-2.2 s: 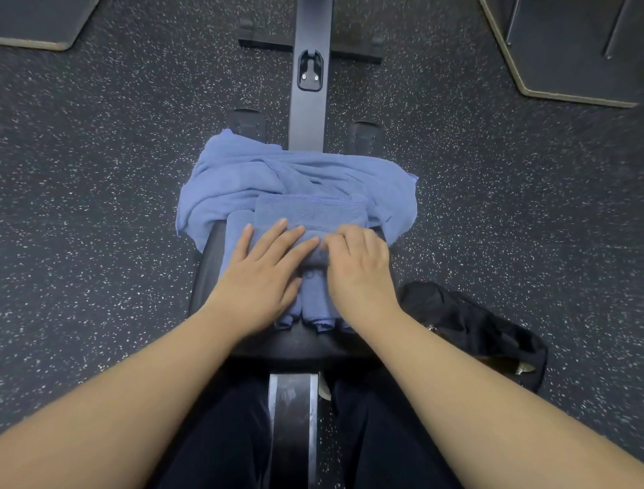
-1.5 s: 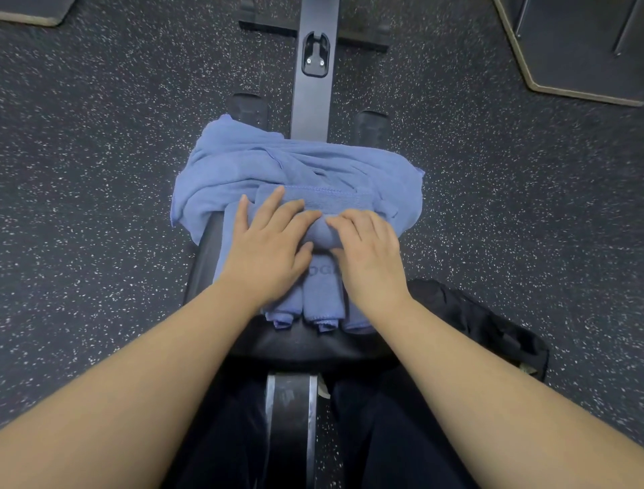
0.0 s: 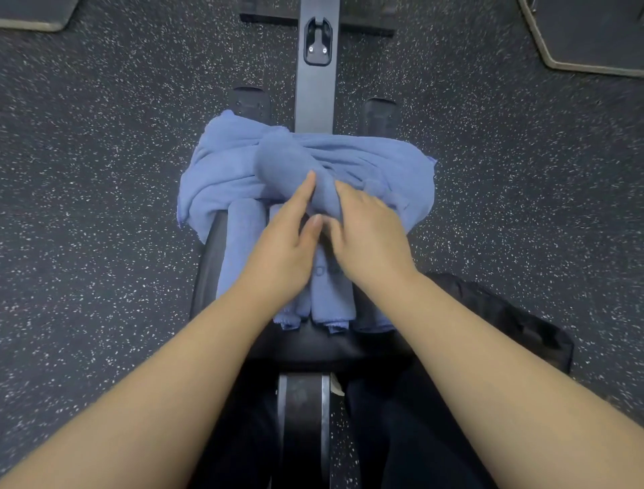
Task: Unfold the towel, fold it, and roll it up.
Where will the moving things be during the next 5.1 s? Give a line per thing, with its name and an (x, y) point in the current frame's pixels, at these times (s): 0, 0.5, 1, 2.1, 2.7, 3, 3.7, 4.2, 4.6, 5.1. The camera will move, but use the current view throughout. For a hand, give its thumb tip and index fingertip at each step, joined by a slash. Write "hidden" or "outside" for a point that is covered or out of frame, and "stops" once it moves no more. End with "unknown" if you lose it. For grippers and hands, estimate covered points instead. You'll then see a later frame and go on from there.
blue rolled towel: (310, 187) (282, 216) (274, 287) (278, 302) (235, 265) (215, 263) (203, 260) (199, 256) (211, 260) (217, 261)
left hand: (318, 216)/(316, 170) (298, 221)/(276, 142) (298, 276)/(252, 174) (288, 331)/(271, 242) (246, 286)/(220, 212) (257, 292)/(223, 217) (208, 247)/(195, 207) (206, 257)/(187, 214) (209, 250)/(205, 213) (231, 261)/(222, 212)
right hand: (324, 211)/(333, 184) (295, 257)/(304, 216) (307, 273)/(303, 226) (267, 255)/(297, 201) (243, 258)/(246, 214) (236, 242)/(235, 212) (287, 246)/(290, 221) (333, 261)/(347, 224) (335, 257)/(358, 227) (319, 278)/(360, 229)

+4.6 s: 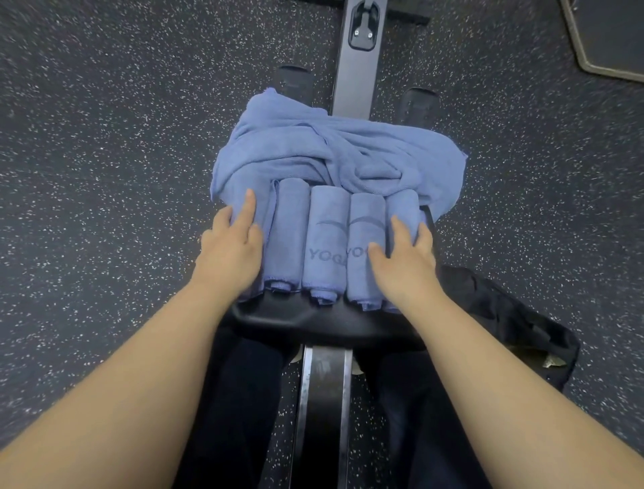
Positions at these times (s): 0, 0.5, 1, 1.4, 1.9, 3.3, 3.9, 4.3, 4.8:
blue rolled towel: (252, 232) (259, 233) (268, 228) (270, 234) (270, 232) (277, 232) (278, 224) (268, 223) (268, 223)
left hand: (254, 222)/(251, 187) (273, 234)/(267, 187) (275, 234)/(279, 186) (272, 218)/(273, 187) (282, 228)/(275, 181) (352, 297)/(335, 215) (352, 273)/(339, 220) (340, 242)/(333, 196) (323, 214)/(313, 183)
right hand: (372, 240)/(394, 213) (355, 258)/(396, 215) (368, 260)/(405, 217) (367, 259)/(405, 217) (367, 259)/(404, 217) (352, 306)/(374, 224) (352, 283)/(374, 218) (351, 202)/(351, 170) (335, 140)/(341, 145)

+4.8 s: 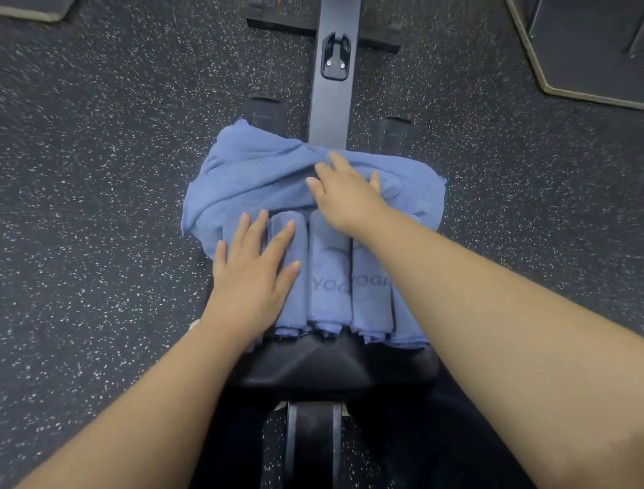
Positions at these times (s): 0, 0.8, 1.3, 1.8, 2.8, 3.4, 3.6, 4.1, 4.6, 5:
blue microfiber towel: (287, 176) (270, 143) (244, 137) outside hidden hidden hidden hidden hidden hidden
left hand: (300, 257)/(289, 220) (268, 144)/(234, 69) (197, 127)/(190, 126) outside unknown
right hand: (310, 175)/(317, 178) (293, 152)/(286, 135) (296, 150)/(299, 96) (305, 81)/(310, 8) unknown

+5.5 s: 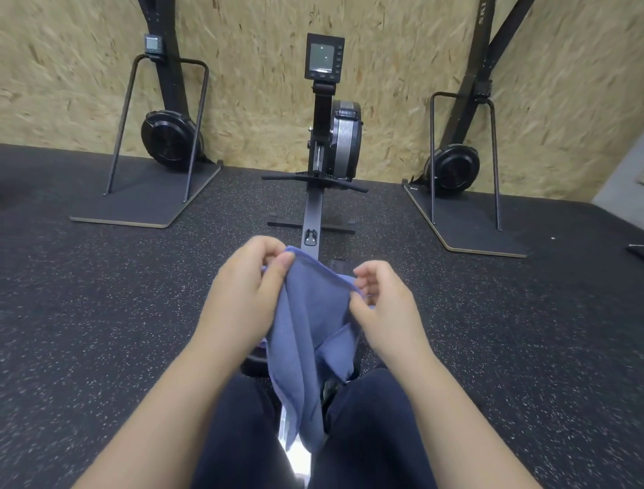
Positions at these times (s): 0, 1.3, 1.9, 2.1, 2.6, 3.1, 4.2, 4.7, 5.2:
blue microfiber towel: (310, 333) (305, 362) (310, 364) (308, 371) (308, 379) (316, 374) (368, 305) (375, 326) (379, 323)
left hand: (288, 251)/(290, 262) (303, 279)/(309, 277) (325, 290)/(326, 289) (316, 283)/(317, 284) (325, 286)/(324, 287) (337, 277)/(328, 277) (265, 238)/(264, 239) (298, 234)/(311, 244) (274, 265)/(286, 268)
right hand: (355, 295)/(351, 273) (308, 277)/(311, 281) (331, 276)/(310, 268) (331, 280)/(309, 272) (335, 300)/(301, 273) (336, 279)/(312, 267) (504, 187)/(482, 187) (496, 201)/(472, 196) (496, 199)/(468, 195)

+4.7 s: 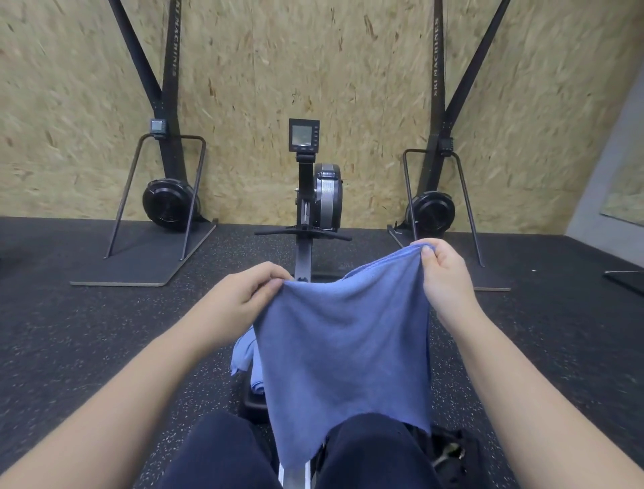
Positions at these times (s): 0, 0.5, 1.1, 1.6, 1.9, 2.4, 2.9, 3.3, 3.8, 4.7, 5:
blue microfiber towel: (344, 348) (348, 345) (343, 337) (336, 348) (334, 346) (331, 347) (329, 378) (306, 387) (312, 379) (334, 361) (305, 358)
left hand: (281, 281)/(291, 287) (266, 305)/(274, 307) (252, 289)/(252, 288) (256, 273)/(244, 277) (239, 256)/(239, 258) (292, 257)/(302, 252) (329, 285)/(334, 285) (337, 290)/(327, 285) (331, 280)/(305, 286) (286, 289)/(285, 275) (290, 309)/(277, 299)
right hand: (427, 246)/(409, 244) (425, 245)/(406, 243) (438, 259)/(421, 258) (441, 258)/(428, 259) (442, 258)/(427, 274) (377, 242)/(377, 265) (338, 268)/(323, 282) (324, 280)/(307, 294) (329, 285)/(300, 284) (373, 269)/(368, 273) (354, 282)/(349, 290)

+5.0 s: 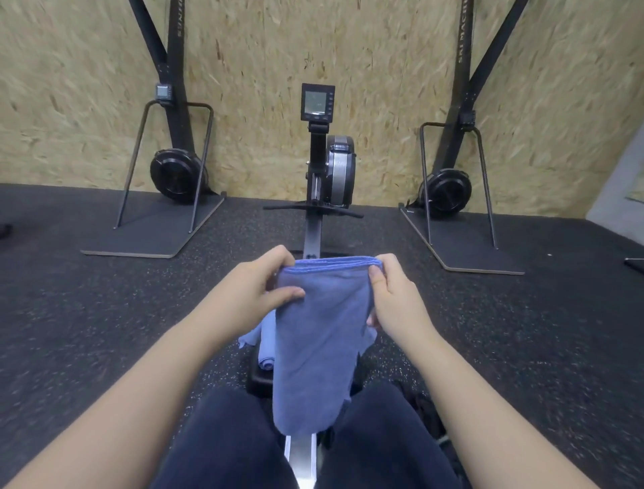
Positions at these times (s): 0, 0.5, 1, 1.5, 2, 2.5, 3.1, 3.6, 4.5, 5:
blue microfiber towel: (318, 343) (310, 324) (312, 334) (309, 310) (309, 317) (307, 318) (307, 318) (308, 318) (308, 315) (308, 311)
left hand: (303, 291)/(289, 280) (289, 295)/(293, 263) (290, 305)/(294, 295) (284, 277)/(289, 272) (291, 271)/(293, 270) (290, 289)/(290, 280) (297, 357)/(310, 338) (290, 353)/(300, 344) (299, 343)/(300, 342) (289, 336)/(298, 327)
right hand: (373, 264)/(367, 272) (330, 301)/(341, 279) (335, 303)/(336, 298) (332, 282)/(332, 286) (332, 280)/(332, 284) (328, 293)/(331, 287) (326, 350)/(321, 337) (327, 344)/(331, 340) (306, 352)/(312, 344) (327, 330)/(325, 325)

